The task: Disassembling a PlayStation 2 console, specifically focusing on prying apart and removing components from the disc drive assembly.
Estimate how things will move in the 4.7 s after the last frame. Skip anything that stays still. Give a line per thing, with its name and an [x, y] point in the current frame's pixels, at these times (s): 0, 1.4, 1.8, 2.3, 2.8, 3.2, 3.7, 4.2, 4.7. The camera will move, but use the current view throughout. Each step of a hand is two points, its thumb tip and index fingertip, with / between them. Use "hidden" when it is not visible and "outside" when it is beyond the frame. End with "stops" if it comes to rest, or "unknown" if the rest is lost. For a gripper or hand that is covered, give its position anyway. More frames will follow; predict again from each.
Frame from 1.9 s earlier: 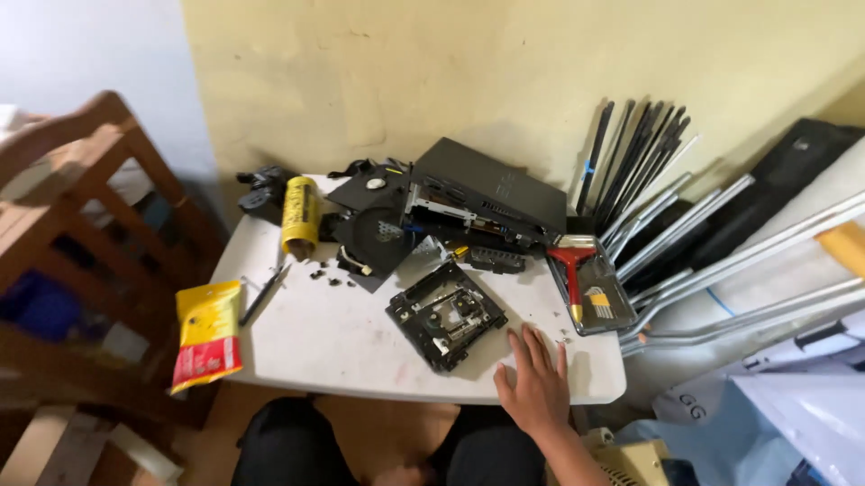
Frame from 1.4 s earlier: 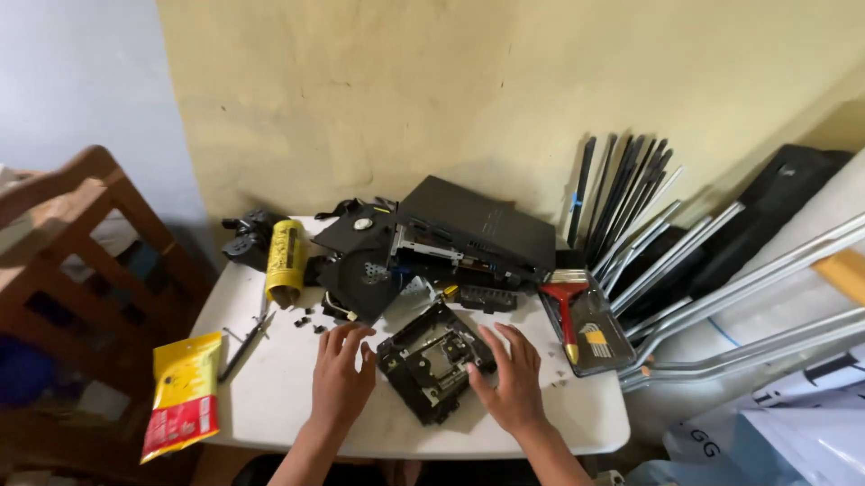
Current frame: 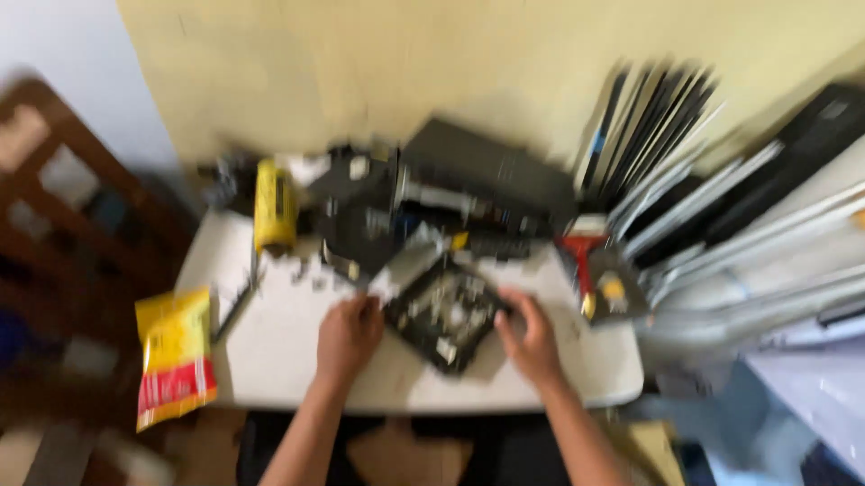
black plastic disc drive frame: [446, 315] [444, 336] [448, 339] [448, 341] [444, 345] [446, 345] [447, 346] [435, 331] [435, 331]
laser pickup and spindle assembly: [451, 313] [448, 343] stops
left hand: [376, 312]/[373, 310] [409, 331]/[412, 309] [405, 328]/[411, 316] [408, 337]/[411, 323] [398, 330]/[398, 322] [393, 333]/[395, 325] [397, 330]/[397, 319] [293, 249]/[266, 253] [288, 243]/[258, 250]
right hand: [496, 316]/[500, 296] [507, 327]/[491, 323] [499, 324]/[492, 319] [497, 324]/[493, 317] [489, 333]/[485, 329] [473, 355]/[472, 337] [473, 354]/[471, 340] [479, 332]/[475, 329] [485, 317]/[477, 321]

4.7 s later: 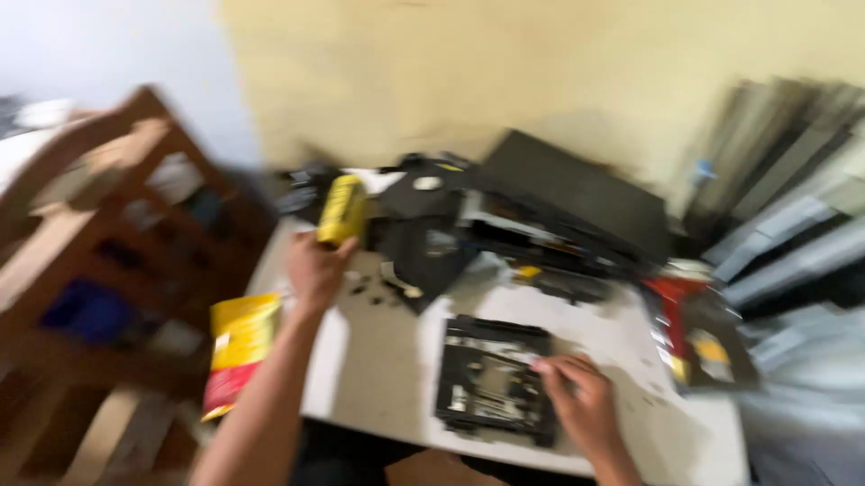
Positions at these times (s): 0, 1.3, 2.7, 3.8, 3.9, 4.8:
yellow cylindrical can: [342, 211] [253, 237] [176, 259] [43, 289] [46, 284] outside
left hand: [352, 245]/[324, 246] [227, 267]/[232, 269] [168, 291]/[157, 289] [66, 313]/[19, 321] [64, 312]/[20, 316] outside
right hand: [545, 369]/[534, 370] [547, 370]/[538, 369] [530, 377]/[526, 374] [256, 406]/[257, 364] [262, 405]/[258, 364] [278, 398]/[277, 368]

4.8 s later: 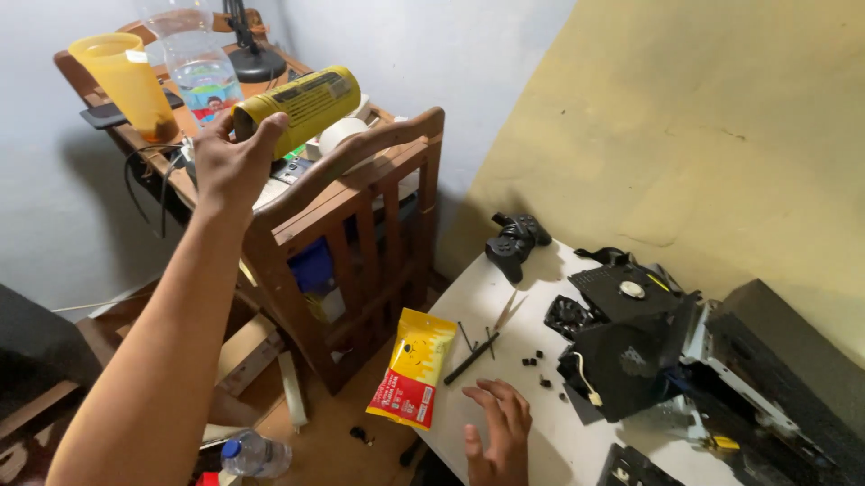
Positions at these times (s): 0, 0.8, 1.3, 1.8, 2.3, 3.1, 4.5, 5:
yellow cylindrical can: [297, 108] [273, 176] [293, 176] [284, 173] hidden hidden hidden hidden
black plastic disc drive frame: [638, 472] [638, 472] [638, 472] [638, 472] [638, 472] outside outside outside
left hand: [279, 121]/[267, 112] [251, 189]/[230, 175] [252, 198]/[248, 182] [313, 219]/[308, 191] [505, 306]/[528, 282] [596, 462]/[613, 463] outside outside
right hand: [464, 427]/[464, 393] [469, 423]/[477, 391] [456, 421]/[470, 389] [447, 429]/[473, 390] [633, 485]/[654, 457] outside outside outside

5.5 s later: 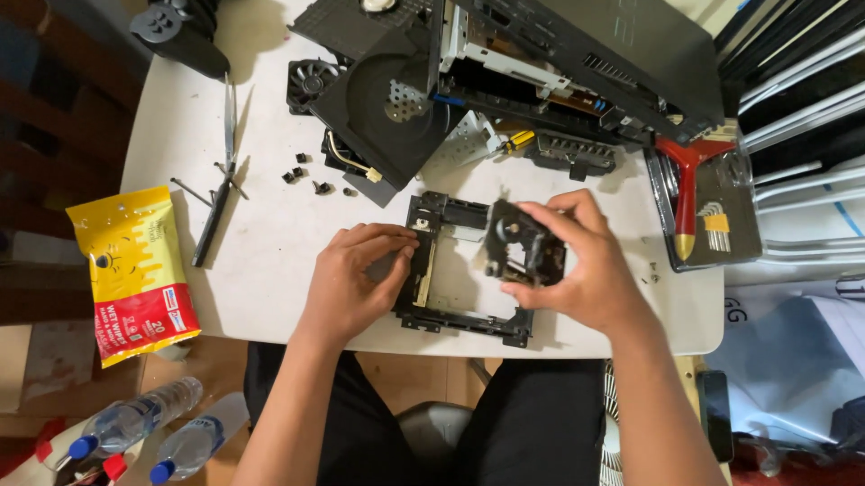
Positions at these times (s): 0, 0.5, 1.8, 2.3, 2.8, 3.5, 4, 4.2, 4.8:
black plastic disc drive frame: [466, 270] [471, 267] [458, 272] [458, 267] [449, 253] [450, 257] [453, 255] [452, 253] [460, 300]
laser pickup and spindle assembly: [523, 247] [524, 254] [598, 237] [572, 236] [584, 243] stops
left hand: [411, 249]/[419, 249] [410, 246]/[418, 246] [422, 274]/[390, 206] [420, 269]/[396, 220] [397, 257]/[382, 216] [397, 265]/[380, 206] [397, 264]/[383, 206] [400, 266]/[388, 211] [394, 314]/[407, 336]
right hand: [505, 295]/[520, 207] [508, 291]/[527, 215] [563, 265]/[613, 210] [539, 265]/[582, 207] [486, 310]/[470, 261] [479, 313]/[476, 261] [485, 306]/[486, 247] [497, 297]/[495, 247] [500, 290]/[525, 238]

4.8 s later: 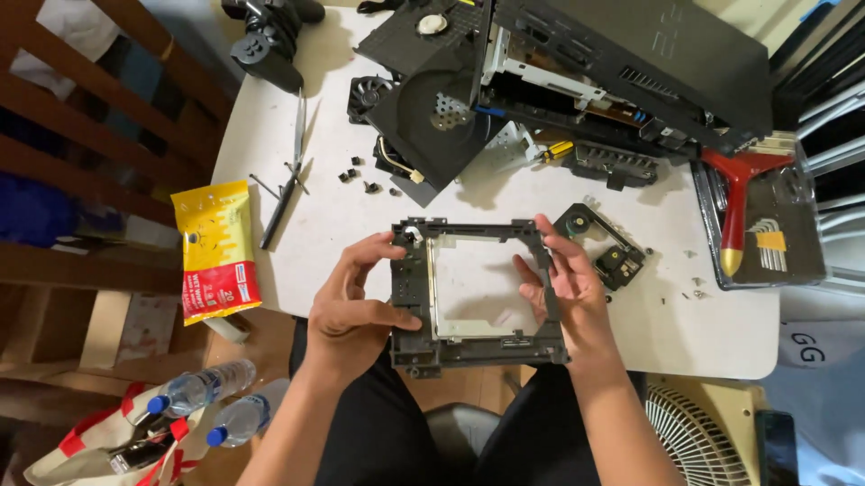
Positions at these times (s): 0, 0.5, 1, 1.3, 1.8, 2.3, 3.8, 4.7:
black plastic disc drive frame: [477, 294] [470, 292] [471, 292] [496, 288] [471, 279] [466, 286] [456, 277] [457, 282]
laser pickup and spindle assembly: [601, 248] [601, 248] [601, 248] [601, 248] [601, 248] [601, 248] [468, 280] [464, 289]
left hand: [414, 301]/[422, 319] [412, 298]/[421, 321] [417, 303]/[419, 320] [410, 278]/[410, 257] [419, 269]/[408, 235] [420, 283]/[397, 247] [388, 255]/[388, 246] [392, 257]/[393, 252]
right hand: [518, 291]/[545, 243] [518, 294]/[557, 236] [518, 293]/[555, 234] [543, 269]/[547, 242] [532, 335]/[523, 346] [526, 340]/[533, 356] [475, 317]/[465, 291] [474, 325]/[458, 302]

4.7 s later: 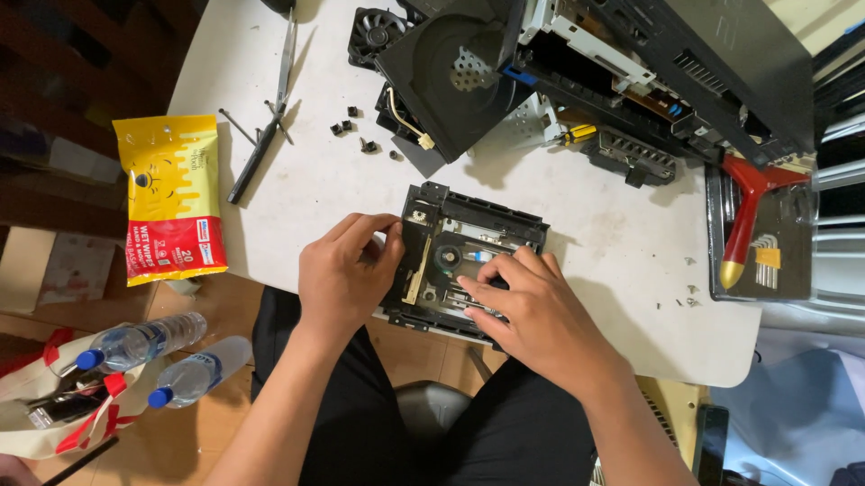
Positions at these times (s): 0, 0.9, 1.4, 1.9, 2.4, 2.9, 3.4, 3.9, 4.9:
black plastic disc drive frame: [464, 266] [468, 270] [468, 270] [466, 272] [469, 271] [468, 275] [497, 277] [494, 283] [507, 274]
laser pickup and spindle assembly: [470, 274] [475, 283] [475, 283] [475, 283] [478, 284] [474, 287] [499, 288] [506, 302] [521, 300]
left hand: [393, 232]/[394, 227] [409, 236]/[408, 228] [403, 236]/[409, 228] [408, 236]/[410, 232] [406, 240]/[408, 231] [405, 237]/[401, 218] [451, 279]/[427, 206] [466, 260]/[463, 237] [462, 234]/[469, 236]
right hand: [476, 313]/[461, 287] [536, 300]/[530, 281] [522, 320]/[522, 302] [496, 319]/[512, 259] [490, 336]/[495, 252] [526, 296]/[557, 268] [514, 299]/[570, 265] [540, 295]/[546, 267] [553, 298]/[549, 258]

